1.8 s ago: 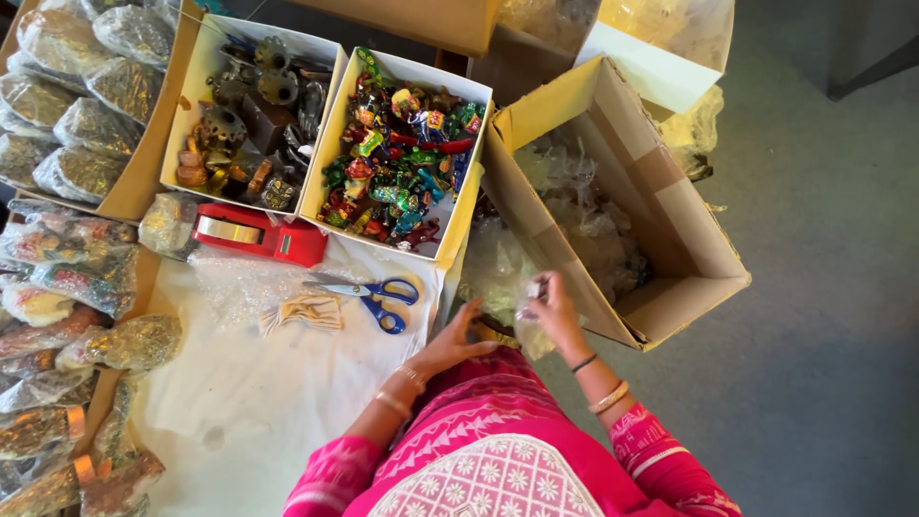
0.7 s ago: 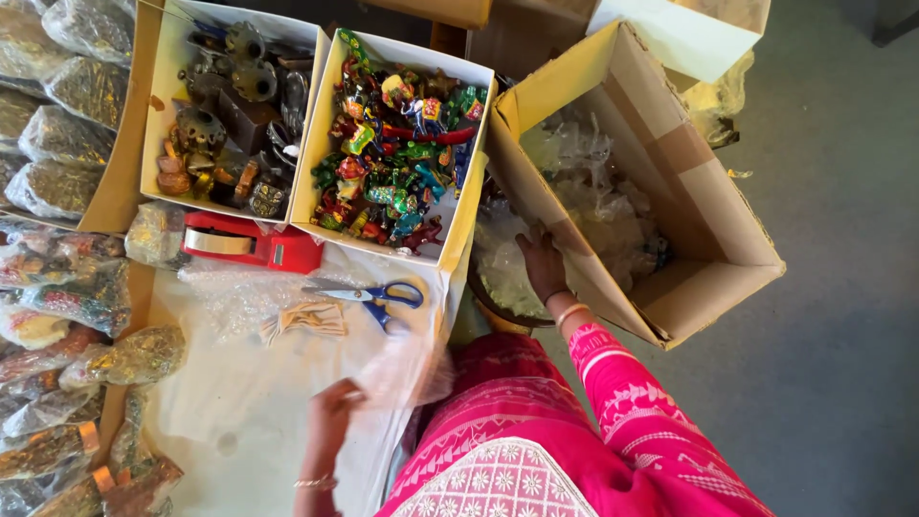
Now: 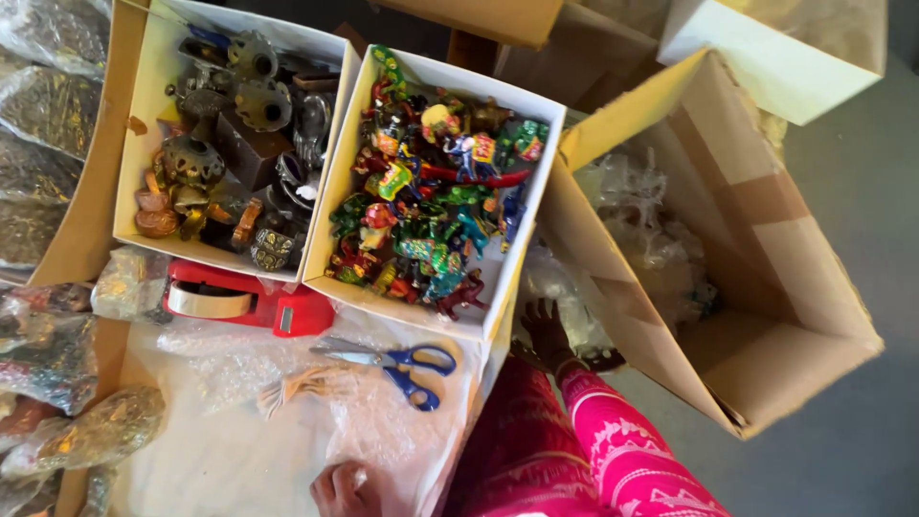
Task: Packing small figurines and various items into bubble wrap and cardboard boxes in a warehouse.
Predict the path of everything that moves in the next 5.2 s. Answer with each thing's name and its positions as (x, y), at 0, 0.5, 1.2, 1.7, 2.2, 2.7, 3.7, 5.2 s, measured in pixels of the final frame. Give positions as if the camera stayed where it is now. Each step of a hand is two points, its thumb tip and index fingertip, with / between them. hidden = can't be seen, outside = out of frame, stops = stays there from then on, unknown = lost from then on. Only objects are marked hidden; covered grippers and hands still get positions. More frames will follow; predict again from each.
clear bubble wrap sheet: (382, 431) (410, 442) (308, 399) (291, 423) (314, 403) (322, 396) (307, 455) (289, 442)
left hand: (361, 466)/(357, 463) (371, 480)/(369, 467) (311, 459)/(303, 442) (289, 488)/(270, 485) (279, 441)/(270, 433) (286, 430)/(292, 421) (296, 502)/(290, 502) (213, 464)/(210, 463)
right hand: (511, 347)/(516, 312) (530, 322)/(532, 294) (442, 384)/(449, 375) (321, 360)/(310, 355) (336, 345)/(317, 332) (302, 343)/(308, 340) (311, 429)/(269, 419) (314, 426)/(272, 417)

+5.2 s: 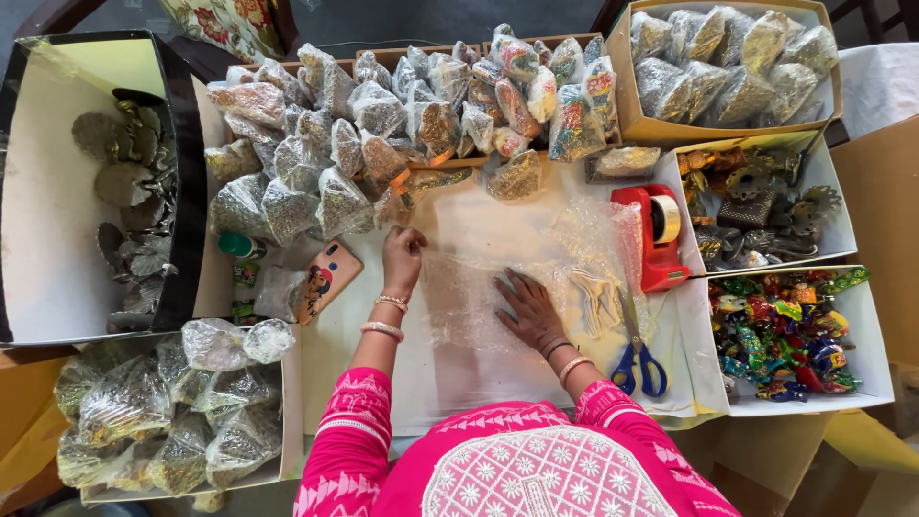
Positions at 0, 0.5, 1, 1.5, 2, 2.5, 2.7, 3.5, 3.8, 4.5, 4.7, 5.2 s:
clear bubble wrap sheet: (474, 299) (477, 306) (491, 294) (501, 282) (496, 286) (494, 279) (492, 280) (500, 286) (513, 256) stops
blue-handled scissors: (635, 346) (635, 346) (635, 346) (635, 346) (635, 346) (635, 346) (635, 346) (635, 346) (635, 346) (635, 344) (636, 349) (636, 366)
left hand: (416, 245)/(422, 243) (466, 334)/(440, 288) (449, 253)/(443, 231) (458, 248)/(446, 250) (431, 258)/(436, 244) (463, 336)/(461, 316) (447, 330)/(454, 321) (477, 326)/(469, 283) (489, 309)/(479, 265) (461, 304)/(447, 274) (470, 309)/(459, 277) (468, 310)/(458, 283)
right hand: (499, 313)/(498, 278) (497, 308)/(496, 275) (506, 302)/(511, 276) (540, 306)/(537, 263) (542, 309)/(538, 263) (520, 310)/(528, 264) (519, 310)/(528, 265) (546, 279)/(555, 249) (570, 238)/(562, 223) (617, 379)/(633, 355) (620, 387)/(643, 364) (632, 393)/(638, 370)

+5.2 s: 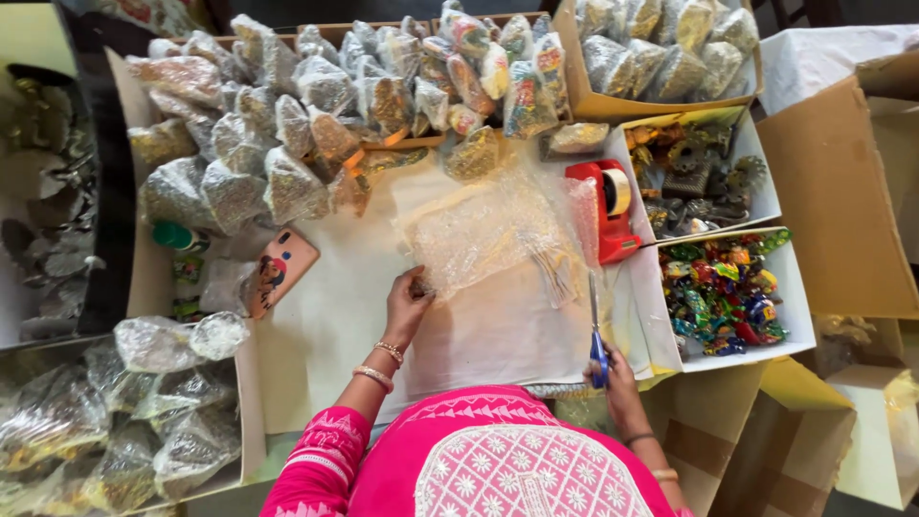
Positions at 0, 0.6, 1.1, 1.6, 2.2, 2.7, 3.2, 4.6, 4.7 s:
blue-handled scissors: (596, 337) (484, 345) (469, 342) (471, 342) (471, 341) (466, 333) (460, 320) (451, 305) (449, 299)
right hand: (593, 363)/(597, 342) (496, 357)/(483, 365) (476, 356)/(469, 362) (476, 357)/(473, 360) (479, 357)/(474, 364) (473, 347)/(470, 355) (463, 333)/(462, 341) (456, 313)/(457, 322) (453, 307)/(453, 318)

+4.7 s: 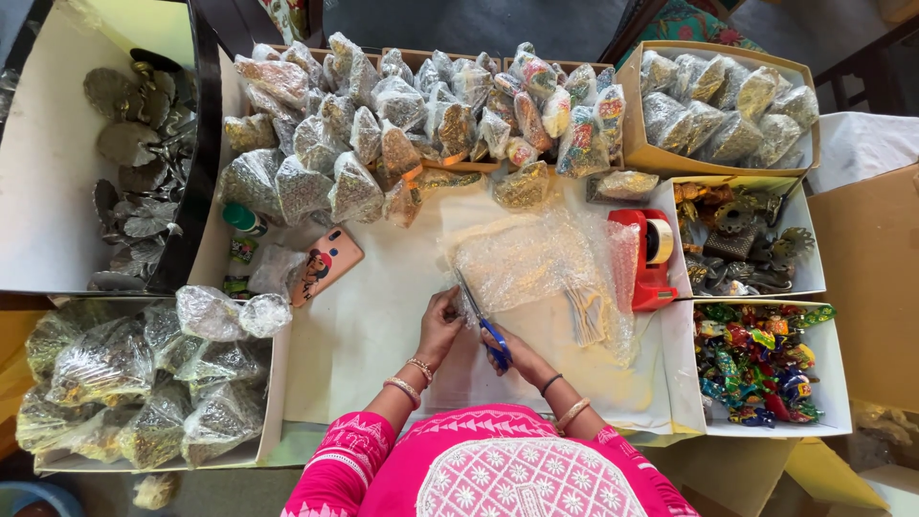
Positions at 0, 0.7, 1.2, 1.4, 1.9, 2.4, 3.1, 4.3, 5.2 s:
blue-handled scissors: (482, 322) (478, 308) (475, 298) (474, 292) (474, 290) (474, 301) (470, 303) (510, 332) (541, 334)
left hand: (464, 320)/(459, 287) (464, 323)/(461, 289) (466, 325)/(463, 291) (466, 326)/(462, 292) (466, 323)/(462, 292) (443, 260)/(439, 254) (438, 260)/(428, 245) (424, 295)/(421, 279) (508, 333)/(509, 319)
right hand: (484, 331)/(482, 342) (475, 318)/(478, 328) (473, 305)/(476, 316) (470, 301)/(475, 310) (469, 298)/(475, 307) (475, 311)/(477, 319) (469, 316)/(475, 324) (510, 355)/(522, 331) (570, 343)/(570, 335)

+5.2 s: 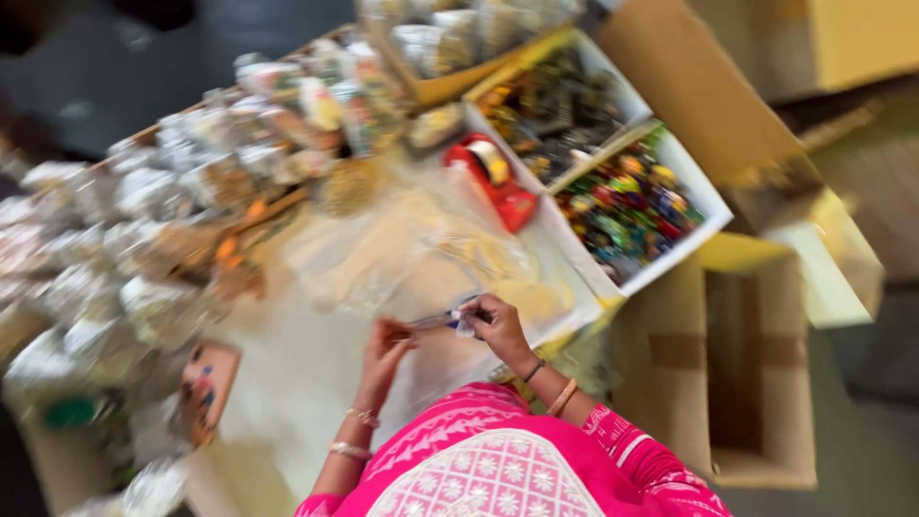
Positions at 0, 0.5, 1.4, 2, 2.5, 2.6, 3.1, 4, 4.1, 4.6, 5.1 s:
clear bubble wrap sheet: (381, 258) (406, 254) (419, 270) (411, 321) (399, 319) (402, 319) (399, 313) (399, 314) (400, 312) (402, 310) (385, 305)
blue-handled scissors: (448, 319) (470, 336) (470, 336) (470, 336) (470, 336) (470, 336) (470, 336) (470, 336) (470, 336) (470, 336) (480, 345)
small bubble wrap scrap: (465, 322) (800, 379) hidden hidden hidden hidden hidden hidden hidden hidden hidden
left hand: (409, 340)/(403, 326) (385, 322)/(383, 314) (393, 322)/(395, 319) (396, 336)/(371, 297) (352, 298)/(344, 273) (356, 299)/(357, 291) (360, 288)/(356, 287) (372, 300)/(365, 279) (402, 320)/(371, 288) (354, 319)/(312, 296) (390, 349)/(354, 314)
right hand: (466, 319)/(463, 312) (762, 365)/(787, 362) (570, 302)/(576, 295) (436, 340)/(424, 292) (420, 271)/(408, 248) (424, 276)/(411, 259) (408, 303)/(405, 265) (411, 305)/(408, 260) (412, 304)/(407, 258) (450, 255)/(448, 236) (485, 361)/(479, 333)

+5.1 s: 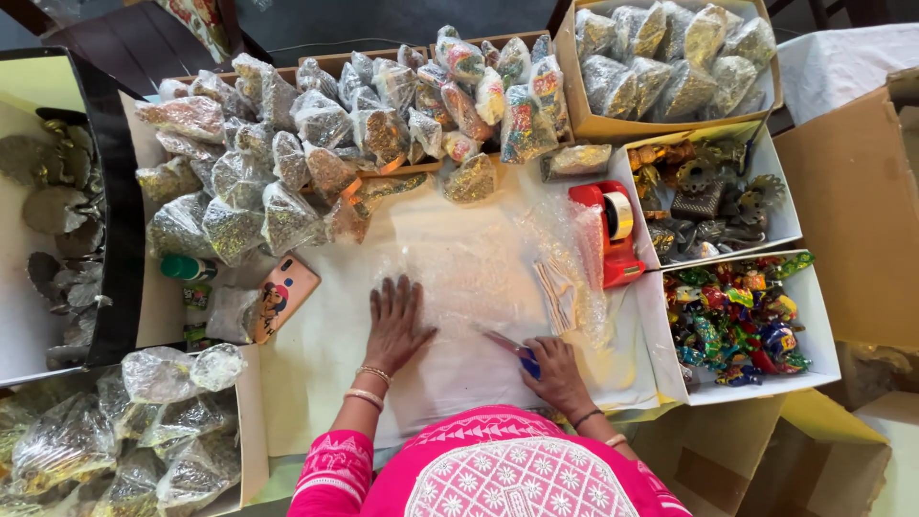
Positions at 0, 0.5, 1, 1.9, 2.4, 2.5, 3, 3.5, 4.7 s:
blue-handled scissors: (523, 353) (602, 322) stops
dark metal figurine: hidden hidden hidden hidden hidden hidden (725, 227) (714, 219) (537, 316)
left hand: (436, 327)/(414, 283) (448, 343)/(430, 297) (442, 354)/(436, 314) (436, 346)/(434, 314) (417, 331)/(412, 310) (418, 335)/(410, 312) (416, 336)/(405, 312) (416, 338)/(406, 313) (443, 333)/(438, 313)
right hand: (523, 371)/(527, 343) (591, 334)/(606, 314) (571, 344)/(569, 334) (539, 357)/(540, 339) (661, 287)/(657, 286) (724, 273)/(713, 272) (726, 222)/(745, 216) (715, 218)/(732, 209) (550, 309)/(557, 299)

